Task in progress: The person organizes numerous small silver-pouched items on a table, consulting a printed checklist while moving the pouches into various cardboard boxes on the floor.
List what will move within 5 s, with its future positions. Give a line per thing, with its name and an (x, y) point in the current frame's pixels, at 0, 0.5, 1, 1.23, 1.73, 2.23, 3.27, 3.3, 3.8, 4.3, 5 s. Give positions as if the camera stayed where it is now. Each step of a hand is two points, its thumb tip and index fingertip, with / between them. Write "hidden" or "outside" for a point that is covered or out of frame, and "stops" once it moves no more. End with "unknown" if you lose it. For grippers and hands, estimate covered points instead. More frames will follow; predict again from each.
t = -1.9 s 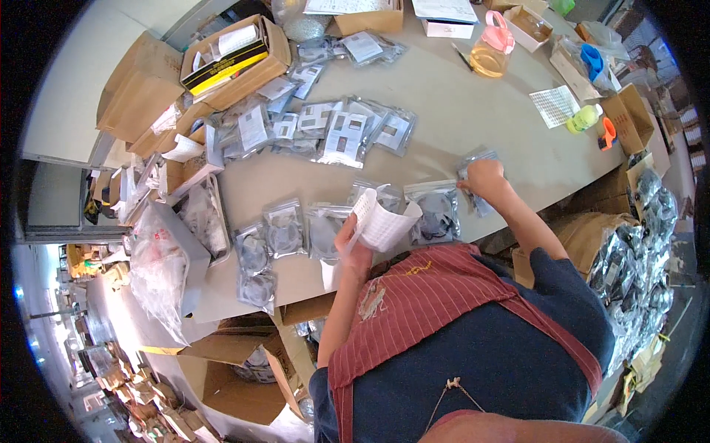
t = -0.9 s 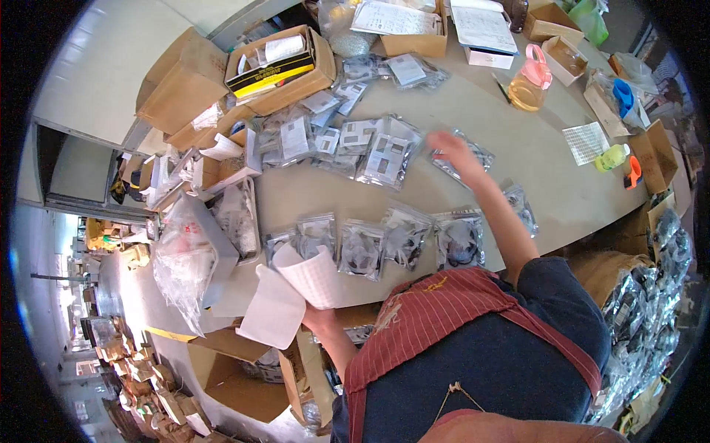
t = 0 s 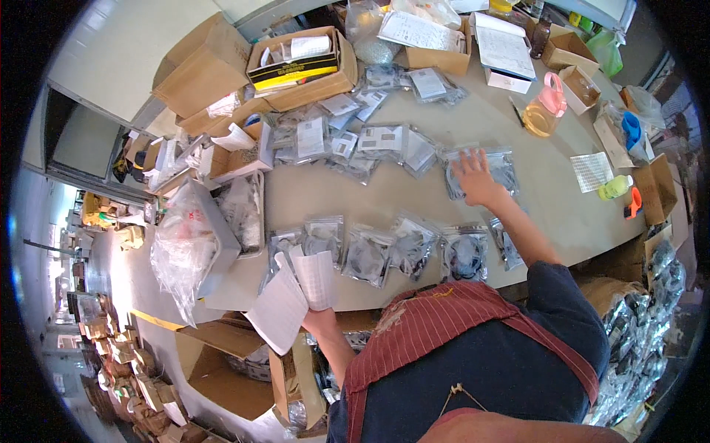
white label sheet: (297, 290) (288, 310) (292, 297) (286, 303) (289, 298) (295, 305) (318, 249) (322, 249) (334, 266) (342, 270) (279, 290)
silver pouch: (418, 152) (422, 164) (414, 183) (414, 183) (414, 183) (414, 183) hidden hidden hidden hidden hidden
silver pouch: (383, 141) (383, 141) (383, 141) (372, 143) (382, 172) hidden hidden hidden hidden hidden hidden
silver pouch: (357, 165) (357, 165) (357, 165) (357, 165) (357, 165) (355, 164) (371, 197) stops
silver pouch: hidden hidden hidden hidden hidden hidden (319, 156) (315, 157) (320, 203) (320, 203) hidden
silver pouch: (312, 137) (312, 137) (312, 137) (312, 137) (312, 137) (312, 137) (312, 137) (312, 137) (316, 159) (309, 174) (306, 174)
left hand: (313, 290)/(291, 280) (284, 310)/(274, 290) (296, 295)/(283, 278) (313, 291)/(279, 283) (306, 289)/(284, 281) (292, 306)/(286, 293) (309, 261)/(306, 252) (311, 258)/(309, 248) (322, 274)/(323, 266) (324, 274)/(329, 267) (268, 305)/(266, 290)
right hand: (464, 191)/(448, 159) (409, 177)/(413, 150) (403, 157)/(414, 150) (383, 160)/(386, 134) (400, 158)/(390, 154) (370, 174)/(364, 167) (338, 167)/(346, 150) (338, 171)/(347, 156) (337, 177)/(338, 155) (323, 180)/(315, 160) (331, 193)/(319, 174)

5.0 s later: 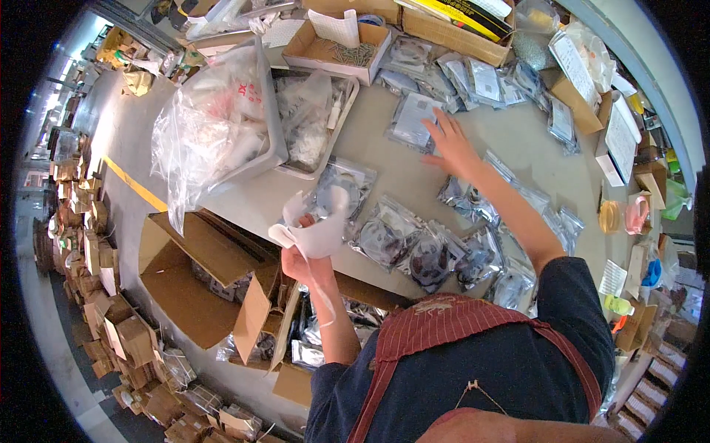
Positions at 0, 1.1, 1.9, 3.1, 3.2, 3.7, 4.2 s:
white label sheet: (314, 230) (339, 198) (340, 204) (330, 204) stops
silver pouch: (416, 120) (423, 180) stops
silver pouch: (442, 89) (444, 91) (377, 148) stops
silver pouch: (485, 81) (485, 81) (485, 81) (485, 81) (485, 81) (509, 101) (513, 148)
left hand: (292, 243)/(296, 222) (313, 208)/(326, 190) (319, 206)/(328, 211) (310, 204)/(317, 200) (311, 202)/(317, 197) (327, 205)/(322, 201) (312, 189)/(324, 177)
right hand: (426, 154)/(427, 127) (455, 107)/(448, 94) (417, 68)/(417, 62) (558, 146)/(552, 150) (540, 136)/(536, 134) (529, 109)/(525, 95) (471, 112)/(474, 94)

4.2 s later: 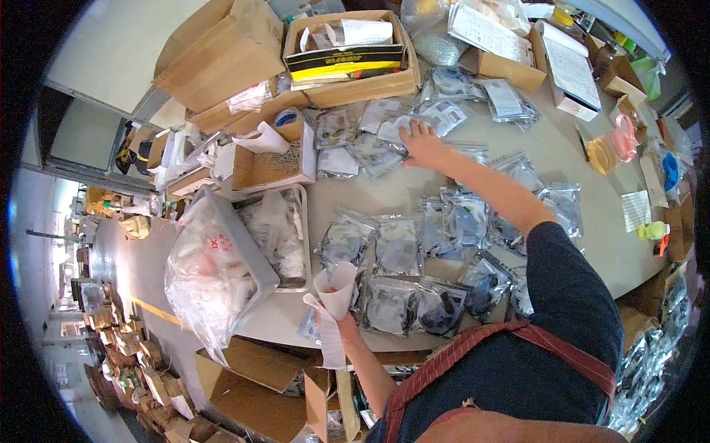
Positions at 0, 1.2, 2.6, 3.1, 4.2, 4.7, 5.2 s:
silver pouch: (397, 132) (401, 184) (400, 191) stops
silver pouch: (379, 115) (379, 115) (387, 124) (384, 137) stops
silver pouch: (443, 116) (443, 116) (443, 116) (435, 100) (432, 129) stops
silver pouch: hidden (451, 82) (451, 82) (451, 82) (473, 99) (478, 118) (483, 134)
silver pouch: hidden hidden hidden hidden (439, 91) (438, 90) (484, 92)
left hand: (312, 295)/(319, 278) (336, 298)/(329, 292) (327, 297)/(325, 291) (325, 304)/(321, 294) (315, 311)/(315, 298) (338, 265)/(331, 267) (345, 261)/(336, 267)
right hand: (414, 149)/(408, 131) (414, 184)/(399, 182) (393, 137)/(406, 138) (423, 122)/(439, 98) (484, 88)/(488, 85) (442, 94)/(447, 78) (495, 117)/(486, 100)

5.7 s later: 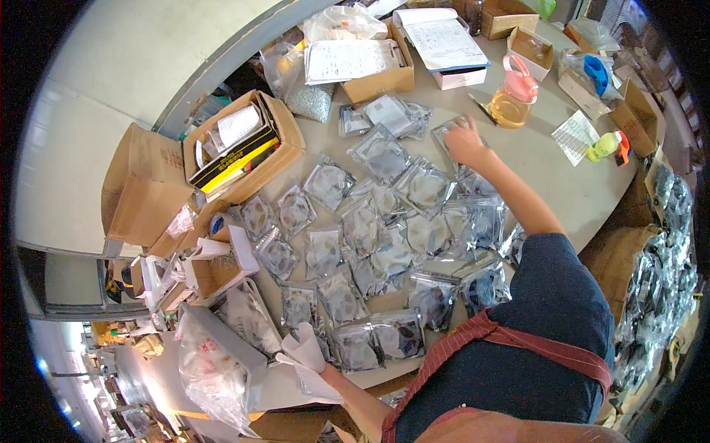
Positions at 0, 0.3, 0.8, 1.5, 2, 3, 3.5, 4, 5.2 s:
white label sheet: (305, 354) (302, 349) (299, 345) (298, 353) (298, 361) (316, 334) (412, 345) (520, 340) (502, 355)
silver pouch: (457, 138) (472, 141) stops
silver pouch: (389, 114) (396, 108) (530, 165) hidden hidden (527, 169) stops
silver pouch: (354, 120) (354, 120) (354, 120) (370, 111) (387, 160) (380, 148) stops
silver pouch: hidden hidden hidden hidden hidden (539, 216) (557, 229) (562, 236) (562, 236)
left hand: (304, 326)/(293, 328) (301, 324)/(288, 324) (299, 357)/(296, 354) (303, 320)/(286, 322) (300, 329)/(283, 329) (310, 336)/(304, 329) (377, 355)/(377, 351) (494, 336)/(493, 329) (488, 343)/(483, 335)
right hand: (453, 147)/(446, 136) (404, 123)/(390, 110) (537, 160)/(525, 146) (384, 124)/(381, 113) (402, 153)/(397, 154) (543, 171)/(545, 154) (571, 235)/(571, 223) (559, 333)/(564, 312) (524, 334)/(526, 324)

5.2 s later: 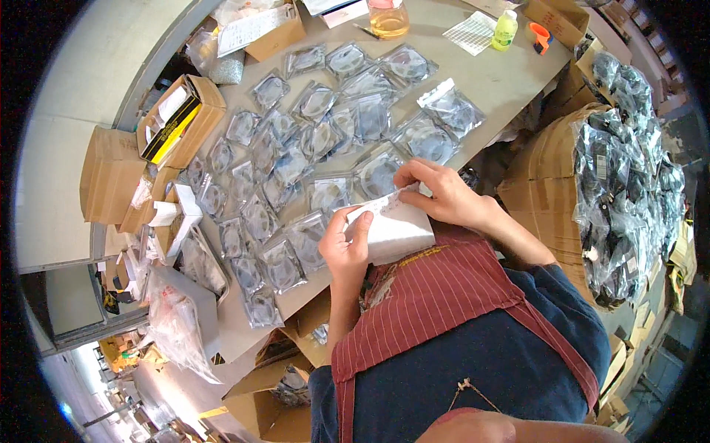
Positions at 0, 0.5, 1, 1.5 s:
white label sheet: (390, 227) (384, 227) (355, 239) (344, 243)
left hand: (368, 214)/(361, 208) (357, 210)/(354, 207) (320, 232)/(318, 226) (310, 240)/(309, 237)
right hand: (406, 196)/(404, 183) (414, 204)/(401, 195) (453, 109)/(455, 106) (448, 114)/(446, 110)

